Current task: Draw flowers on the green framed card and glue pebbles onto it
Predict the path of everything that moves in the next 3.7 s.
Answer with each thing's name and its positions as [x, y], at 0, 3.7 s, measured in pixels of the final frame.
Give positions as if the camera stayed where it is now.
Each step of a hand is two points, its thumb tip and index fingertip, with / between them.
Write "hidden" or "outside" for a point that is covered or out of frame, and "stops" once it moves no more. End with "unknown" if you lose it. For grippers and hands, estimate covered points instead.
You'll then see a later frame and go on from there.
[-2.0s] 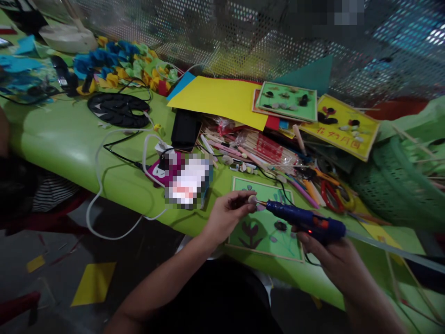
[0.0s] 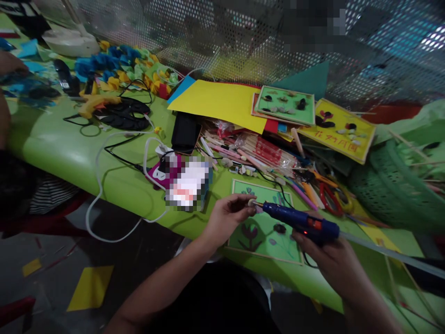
blue hot glue gun: [303, 224] [357, 234]
small pale gray pebble: [252, 202] [255, 212]
left hand: [261, 209]/[257, 199] [255, 213]/[257, 208]
right hand: [292, 231]/[290, 224] [344, 248]/[345, 246]

